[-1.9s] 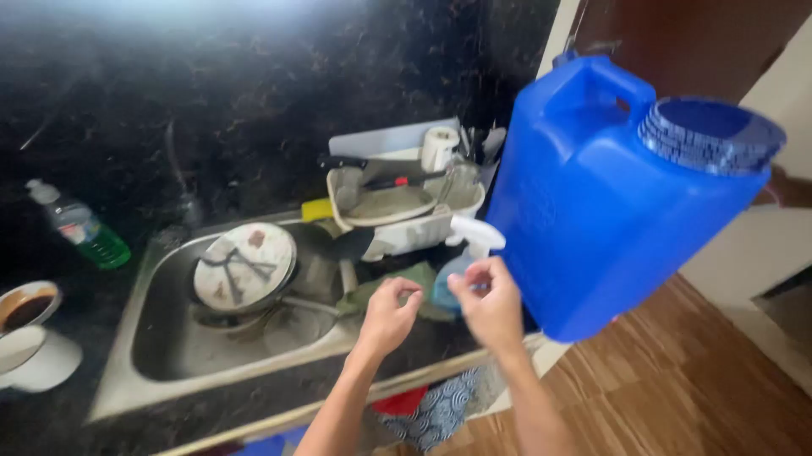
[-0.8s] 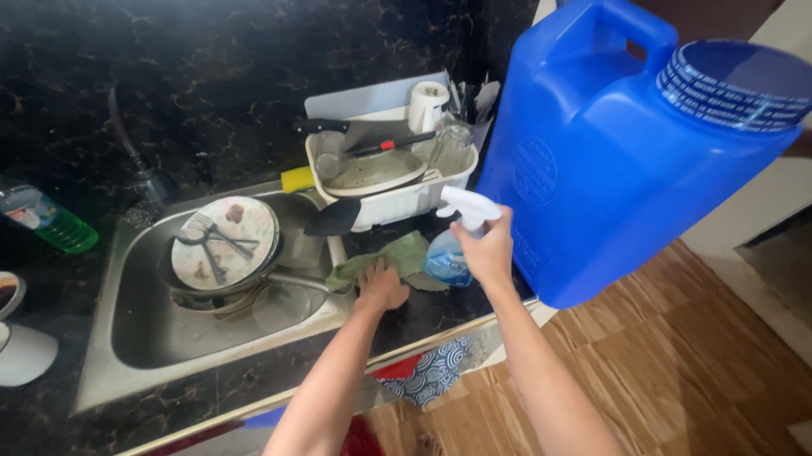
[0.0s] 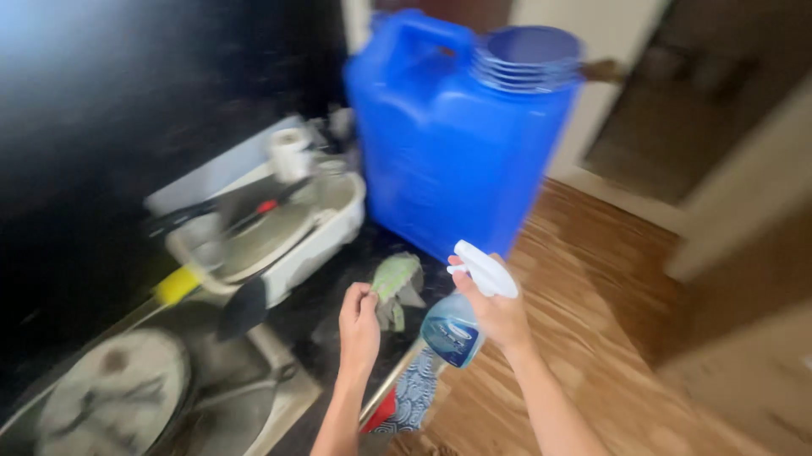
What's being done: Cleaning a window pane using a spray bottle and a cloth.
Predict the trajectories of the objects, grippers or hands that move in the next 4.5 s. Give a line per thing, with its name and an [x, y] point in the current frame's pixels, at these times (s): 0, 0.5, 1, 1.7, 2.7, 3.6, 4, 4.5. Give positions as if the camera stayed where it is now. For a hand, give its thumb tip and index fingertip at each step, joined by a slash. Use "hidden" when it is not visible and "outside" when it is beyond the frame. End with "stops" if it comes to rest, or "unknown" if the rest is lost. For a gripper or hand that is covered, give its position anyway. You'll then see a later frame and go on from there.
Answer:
spray bottle with white trigger and blue liquid: [462, 310] [697, 451] outside hidden hidden hidden hidden hidden
green and grey cloth: [397, 286] [599, 368] outside outside hidden hidden hidden hidden
left hand: [372, 294]/[376, 297] [577, 343]/[582, 351] outside outside unknown
right hand: [457, 274]/[459, 256] [707, 394]/[717, 393] outside unknown

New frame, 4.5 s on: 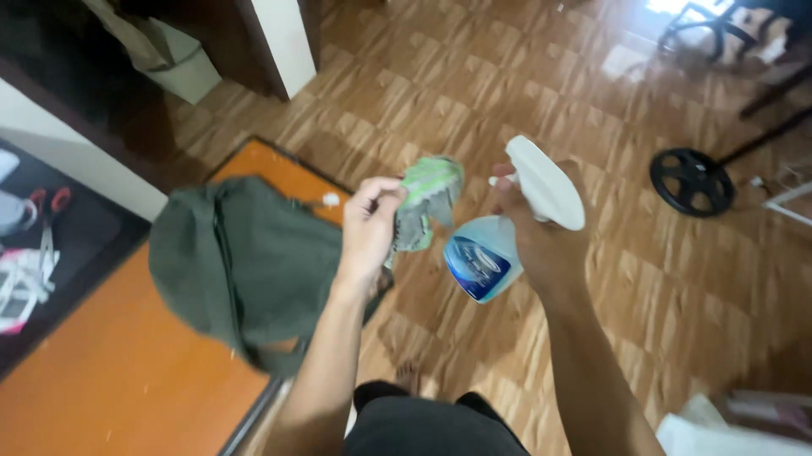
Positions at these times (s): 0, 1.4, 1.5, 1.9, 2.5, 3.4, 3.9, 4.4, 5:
spray bottle with white trigger and blue liquid: [499, 237] outside outside outside outside outside outside outside outside
green and grey cloth: [426, 200] outside outside outside outside outside outside outside outside
left hand: [400, 194]/[404, 190] outside outside outside outside outside outside outside outside
right hand: [503, 181]/[519, 171] outside outside outside outside outside outside outside outside

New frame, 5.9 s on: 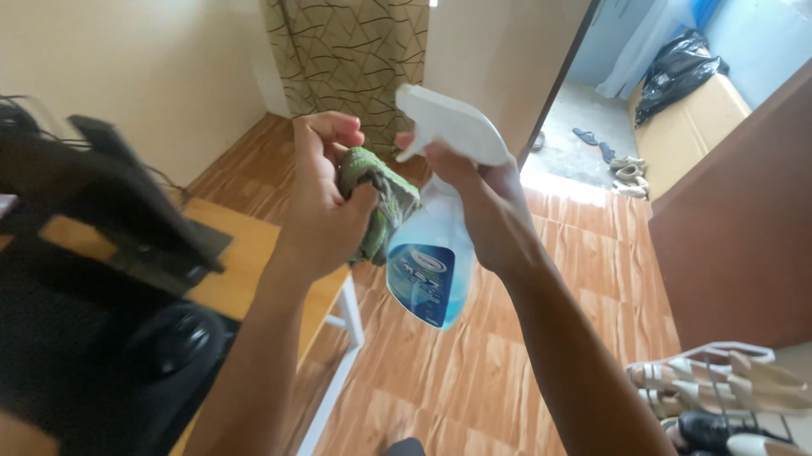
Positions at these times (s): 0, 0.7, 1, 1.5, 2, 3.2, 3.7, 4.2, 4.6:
spray bottle with white trigger and blue liquid: [436, 228] [577, 78] [650, 43] [722, 22] outside outside outside outside outside
green and grey cloth: [378, 200] [531, 79] [615, 53] [702, 21] outside outside outside outside outside
left hand: [365, 192]/[352, 125] [535, 46]/[531, 48] [640, 7]/[637, 5] outside outside outside outside outside outside
right hand: [435, 150]/[419, 119] [577, 39]/[569, 30] [651, 16]/[647, 5] [711, 3]/outside outside outside outside outside outside

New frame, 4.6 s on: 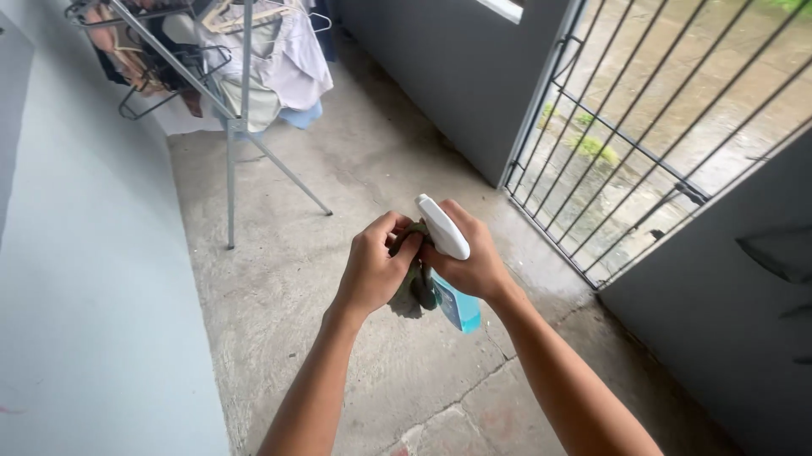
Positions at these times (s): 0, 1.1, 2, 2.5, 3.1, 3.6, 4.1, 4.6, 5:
spray bottle with white trigger and blue liquid: [452, 279] [605, 310] [714, 160] [649, 150] [504, 140] [428, 98] [303, 48] [153, 32] [39, 42]
green and grey cloth: [414, 279] [547, 298] [680, 154] [602, 155] [445, 124] [380, 105] [259, 62] [90, 59] [11, 87]
left hand: [417, 233]/[417, 235] [559, 250]/[553, 243] [679, 138]/[673, 130] [565, 139]/[563, 134] [426, 67]/[433, 68] [355, 90]/[350, 84] [205, 32]/[205, 49] [13, 20]/[14, 33] outside
right hand: [420, 250]/[423, 218] [592, 263]/[600, 248] [691, 140]/[693, 122] [630, 131]/[631, 115] [483, 118]/[487, 104] [403, 72]/[408, 66] [275, 45]/[271, 34] [110, 24]/[106, 12] outside

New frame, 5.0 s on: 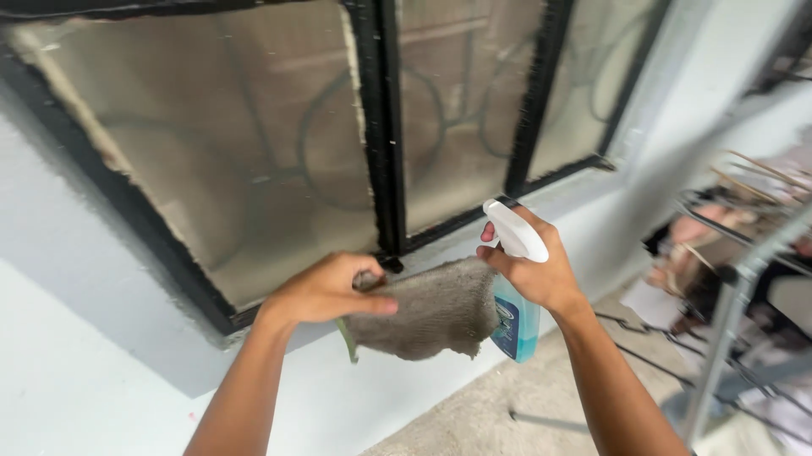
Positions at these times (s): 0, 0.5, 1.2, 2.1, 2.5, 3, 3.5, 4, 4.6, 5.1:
spray bottle with white trigger and blue liquid: [515, 298] [440, 266] [358, 284] [377, 317] [394, 290] [411, 270] [371, 273] [469, 355] outside hidden
green and grey cloth: [425, 310] [326, 316] [276, 283] [226, 170] [248, 173] [219, 222] [283, 220] [443, 290] outside hidden
left hand: [393, 303]/[378, 288] [278, 239]/[298, 244] [225, 230]/[245, 243] [277, 187]/[263, 167] [288, 181]/[266, 157] [249, 208]/[220, 191] [306, 216]/[304, 209] [439, 270]/[455, 257] outside unknown
right hand: [482, 252]/[489, 236] [402, 229]/[404, 222] [322, 236]/[327, 232] [350, 265]/[352, 258] [379, 242]/[379, 234] [381, 231]/[380, 226] [359, 230]/[358, 222] [468, 310]/[471, 297] outside unknown

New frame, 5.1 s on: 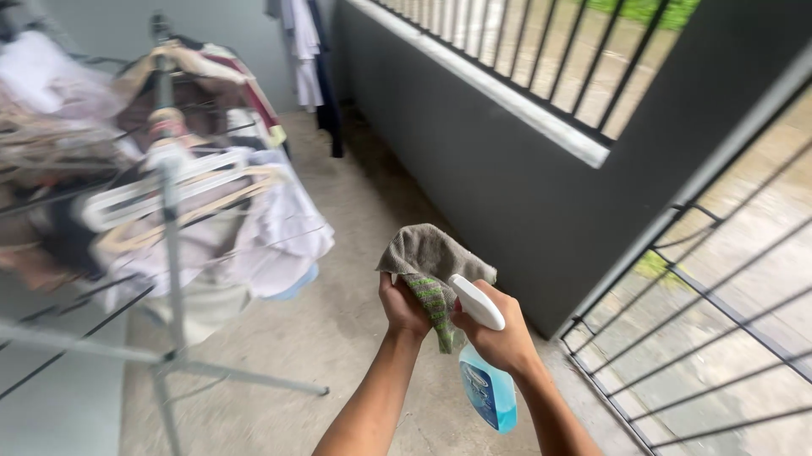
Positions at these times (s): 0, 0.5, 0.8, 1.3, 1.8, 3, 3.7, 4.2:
spray bottle with white trigger and blue liquid: [485, 367] [486, 224] [483, 160] [492, 112] [509, 81] [510, 65] stops
green and grey cloth: [431, 271] [462, 192] [464, 141] [466, 109] [478, 96] [493, 81] [497, 82] [500, 83]
left hand: [386, 258]/[418, 238] [449, 172]/[472, 167] [456, 123]/[475, 117] [460, 93]/[472, 91] [474, 80]/[480, 80] [494, 67]/[498, 67] [496, 70]/[499, 67] [495, 76]/[497, 73]
right hand: [452, 316]/[459, 309] [473, 202]/[477, 190] [473, 143]/[478, 134] [480, 98]/[484, 92] [495, 66]/[497, 68] [502, 68]/[505, 58] [503, 70]/[515, 59] [506, 74]/[515, 75]

